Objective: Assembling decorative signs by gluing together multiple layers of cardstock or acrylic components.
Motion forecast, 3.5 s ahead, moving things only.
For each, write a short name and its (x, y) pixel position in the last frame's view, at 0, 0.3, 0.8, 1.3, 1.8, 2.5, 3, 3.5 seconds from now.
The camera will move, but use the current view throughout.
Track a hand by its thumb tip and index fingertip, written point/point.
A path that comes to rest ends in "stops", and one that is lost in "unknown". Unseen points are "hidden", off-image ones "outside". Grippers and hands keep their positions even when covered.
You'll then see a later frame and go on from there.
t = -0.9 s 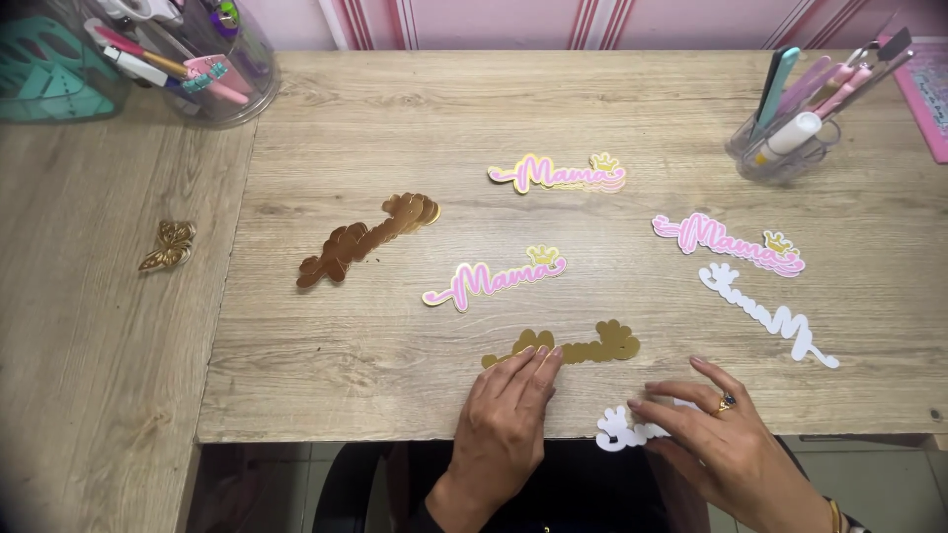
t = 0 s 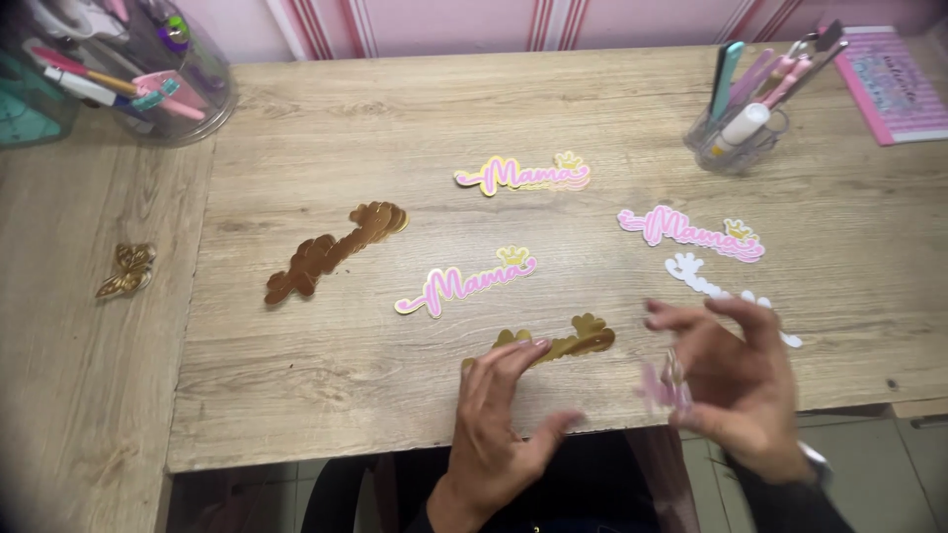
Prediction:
pink and white Mama cutout with crown: (667, 388) (642, 375) (592, 358) (562, 349) (551, 345) (539, 337) stops
left hand: (582, 414)/(544, 344) (629, 408)/(587, 348) (572, 359)/(588, 340) (567, 389)/(550, 353) (481, 396)/(461, 381) (477, 388)/(467, 379) (482, 391)/(472, 375) (522, 431)/(501, 364)
right hand: (672, 418)/(708, 303) (642, 395)/(657, 284) (594, 387)/(607, 360) (583, 367)/(582, 339) (581, 360)/(573, 330) (573, 357)/(564, 330) stops

